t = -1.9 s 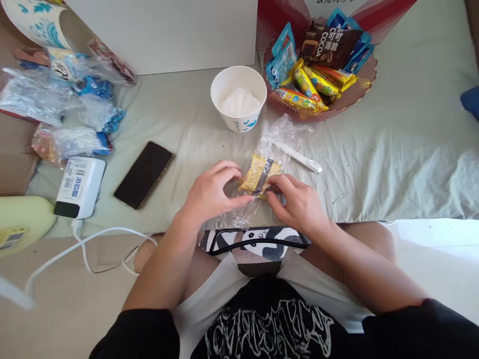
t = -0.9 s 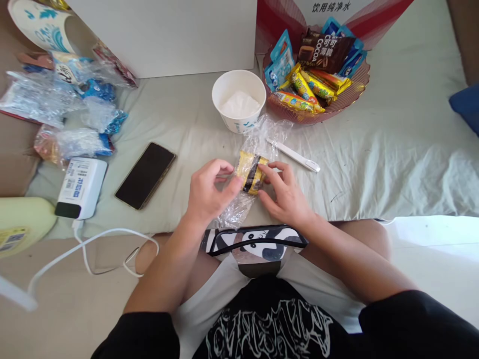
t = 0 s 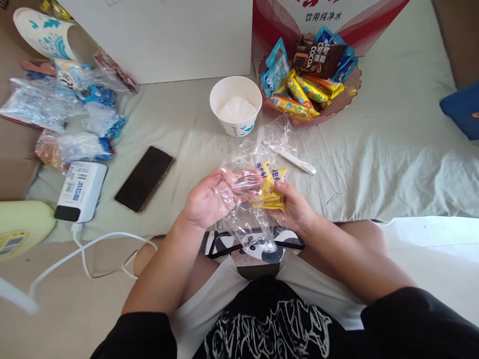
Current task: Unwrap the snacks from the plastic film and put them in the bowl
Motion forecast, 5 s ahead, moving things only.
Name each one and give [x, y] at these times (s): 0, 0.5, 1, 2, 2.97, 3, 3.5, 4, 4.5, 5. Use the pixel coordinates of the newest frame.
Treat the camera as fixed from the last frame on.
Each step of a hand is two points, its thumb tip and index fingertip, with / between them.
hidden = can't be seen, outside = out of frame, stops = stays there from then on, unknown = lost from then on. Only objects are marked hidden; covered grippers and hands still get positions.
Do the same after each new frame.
yellow snack packets: [269, 186] [276, 178] [296, 165] [278, 81] [283, 85] stops
clear plastic film: [243, 189] [194, 175] [204, 171] [189, 172] [245, 172] [246, 172] [240, 183] [243, 178] [241, 178] [246, 176]
left hand: [228, 169]/[224, 189] [150, 158]/[168, 173] [169, 154]/[182, 167] [191, 167]/[194, 181] [197, 179]/[189, 198] [195, 178]/[188, 198] [190, 153]/[188, 167] [182, 158]/[170, 159] [161, 155]/[150, 147] [186, 152]/[170, 146]
right hand: [270, 181]/[254, 179] [289, 170]/[262, 170] [300, 166]/[282, 152] [273, 83]/[277, 58] [314, 155]/[315, 159] [320, 150]/[312, 156] [308, 152]/[309, 138] [313, 157]/[316, 141] [319, 156]/[316, 155] [309, 155]/[323, 137]

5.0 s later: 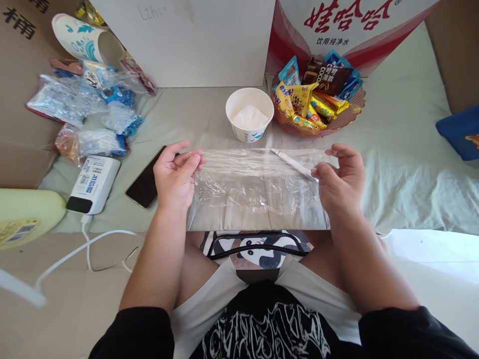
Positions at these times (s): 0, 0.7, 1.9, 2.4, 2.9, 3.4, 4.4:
clear plastic film: [256, 179] [256, 210] [265, 181] [259, 187] [262, 201] [257, 188] [262, 197]
left hand: [202, 153]/[187, 147] [244, 197]/[234, 186] [257, 187]/[246, 164] [245, 186]/[245, 172] [249, 188]/[242, 193] [250, 177]/[241, 174] [239, 184]/[239, 190]
right hand: [316, 163]/[330, 148] [263, 212]/[268, 209] [278, 174]/[289, 172] [280, 182]/[279, 172] [288, 184]/[290, 185] [281, 182]/[283, 182] [289, 186]/[284, 194]

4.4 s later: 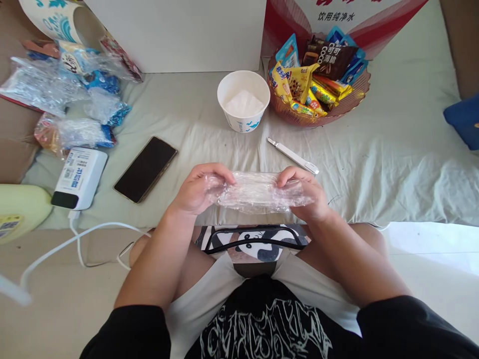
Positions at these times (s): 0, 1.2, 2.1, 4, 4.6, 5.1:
clear plastic film: [256, 190] [259, 182] [250, 52] hidden hidden [239, 104]
blue snack packets: [109, 108] [109, 108] hidden hidden [77, 124] [237, 175]
clear plastic film: [106, 105] [106, 105] hidden hidden [55, 110] [232, 164]
left hand: [231, 176]/[231, 183] [255, 177]/[258, 180] [218, 169]/[219, 167] [200, 189]/[200, 193] [204, 184]/[204, 186] [241, 172]/[243, 154]
right hand: [284, 178]/[279, 187] [266, 183]/[274, 171] [264, 82]/[260, 74] unknown

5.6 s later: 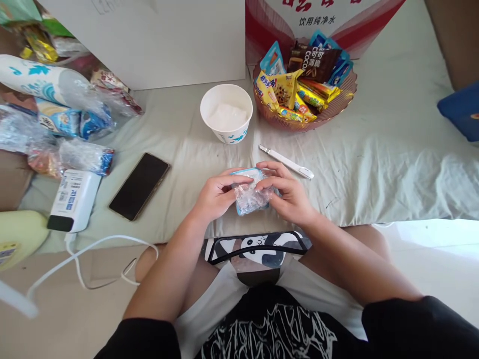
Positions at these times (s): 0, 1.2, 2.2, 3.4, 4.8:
blue snack packets: [249, 190] [224, 166] [213, 161] [248, 188] [243, 184]
clear plastic film: [250, 194] [228, 166] [216, 159] [234, 181] [242, 209]
white utility knife: [287, 163] [280, 157] [250, 178] [290, 156] [290, 156]
left hand: [250, 189]/[253, 183] [225, 179]/[209, 150] [213, 168]/[196, 147] [226, 181]/[229, 180] [221, 237]/[219, 237]
right hand: [262, 191]/[252, 195] [286, 167]/[283, 165] [260, 187]/[258, 194] [254, 188]/[244, 172] [275, 210]/[270, 208]

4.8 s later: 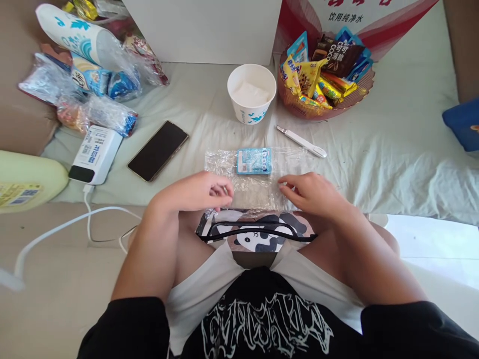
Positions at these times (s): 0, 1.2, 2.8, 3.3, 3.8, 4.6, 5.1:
blue snack packets: [254, 162] [259, 167] hidden [355, 83] [347, 84] stops
clear plastic film: [251, 182] [242, 173] [257, 168] [263, 167] [262, 166] [251, 184] [256, 177]
left hand: [231, 201]/[228, 201] [239, 155]/[229, 161] [226, 148]/[223, 150] [227, 148]/[226, 151] [228, 149]/[225, 152] [235, 151]/[224, 160] [225, 140]/[222, 149]
right hand: [281, 187]/[275, 187] [254, 181]/[257, 156] unknown

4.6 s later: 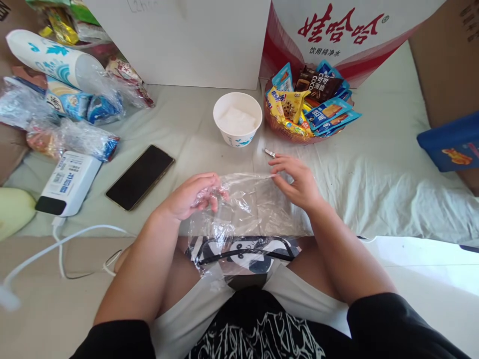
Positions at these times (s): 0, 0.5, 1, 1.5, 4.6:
clear plastic film: [241, 214] [246, 205] [235, 199] [247, 191] [272, 196]
left hand: [223, 183]/[212, 190] [213, 169]/[210, 177] [196, 153]/[193, 170] [204, 160]/[196, 143] unknown
right hand: [272, 177]/[270, 177] [283, 173]/[283, 168] [316, 155]/[304, 143] [319, 166]/[329, 158] [264, 184]/[273, 185]

